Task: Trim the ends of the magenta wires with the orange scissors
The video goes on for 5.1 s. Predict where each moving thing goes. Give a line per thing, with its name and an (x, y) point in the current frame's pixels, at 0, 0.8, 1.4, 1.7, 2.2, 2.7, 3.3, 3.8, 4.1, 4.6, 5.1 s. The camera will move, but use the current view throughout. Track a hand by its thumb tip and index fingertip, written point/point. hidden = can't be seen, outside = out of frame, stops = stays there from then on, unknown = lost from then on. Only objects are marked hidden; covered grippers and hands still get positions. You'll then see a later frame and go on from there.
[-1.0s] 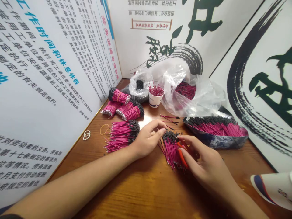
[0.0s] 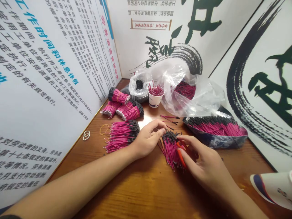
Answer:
orange scissors: (181, 153) (180, 153) (181, 153) (180, 153) (181, 153) (180, 153) (180, 153) (182, 153) (181, 159) (179, 160) (180, 156)
right hand: (182, 149)/(177, 140) (182, 149)/(177, 140) (182, 149)/(176, 140) (181, 149)/(176, 140) (182, 149)/(176, 140) (181, 149)/(176, 140) (182, 149)/(176, 140) (182, 148)/(178, 139) (181, 153)/(176, 144) (179, 155)/(174, 145) (180, 151)/(176, 142)

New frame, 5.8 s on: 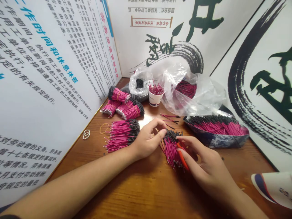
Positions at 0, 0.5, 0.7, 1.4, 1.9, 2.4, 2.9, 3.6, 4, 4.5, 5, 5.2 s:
orange scissors: (182, 155) (182, 155) (182, 155) (181, 155) (182, 154) (182, 155) (181, 156) (179, 159) (178, 160) (184, 153) (182, 154) (181, 156)
left hand: (167, 131)/(165, 132) (167, 131)/(166, 131) (168, 131)/(166, 132) (167, 131)/(166, 131) (167, 130)/(166, 132) (166, 129)/(165, 129) (167, 127)/(163, 128) (170, 131)/(166, 134) (133, 126)/(130, 129) (159, 147)/(155, 153) (157, 145)/(160, 147) (155, 147)/(156, 150)
right hand: (181, 150)/(176, 140) (181, 150)/(176, 141) (182, 150)/(176, 140) (181, 150)/(176, 140) (181, 149)/(176, 140) (181, 149)/(177, 141) (180, 150)/(177, 142) (179, 154)/(174, 146) (177, 155)/(173, 148) (183, 146)/(179, 138) (181, 149)/(178, 140) (180, 151)/(176, 143)

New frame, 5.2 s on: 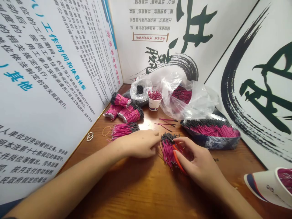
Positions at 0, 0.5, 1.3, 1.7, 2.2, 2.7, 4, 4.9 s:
left hand: (153, 148)/(155, 151) (161, 125)/(156, 127) (164, 129)/(164, 130) (163, 132)/(166, 134) (161, 128)/(164, 130) (164, 131)/(164, 131) stops

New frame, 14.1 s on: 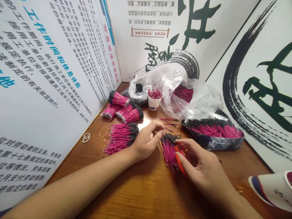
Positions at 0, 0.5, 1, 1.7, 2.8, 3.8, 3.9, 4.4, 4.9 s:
orange scissors: (179, 158) (174, 166) (180, 158) (180, 157) (179, 160) (179, 156) stops
left hand: (164, 131)/(164, 132) (139, 125)/(141, 129) (146, 129)/(147, 135) (154, 150)/(155, 151) (163, 125)/(162, 134) (165, 132)/(165, 134) stops
right hand: (179, 153)/(175, 146) (174, 161)/(168, 155) (179, 153)/(176, 144) (180, 153)/(177, 143) (178, 154)/(174, 145) (179, 152)/(175, 143) (179, 152)/(175, 143) (178, 154)/(174, 145) (179, 153)/(175, 146)

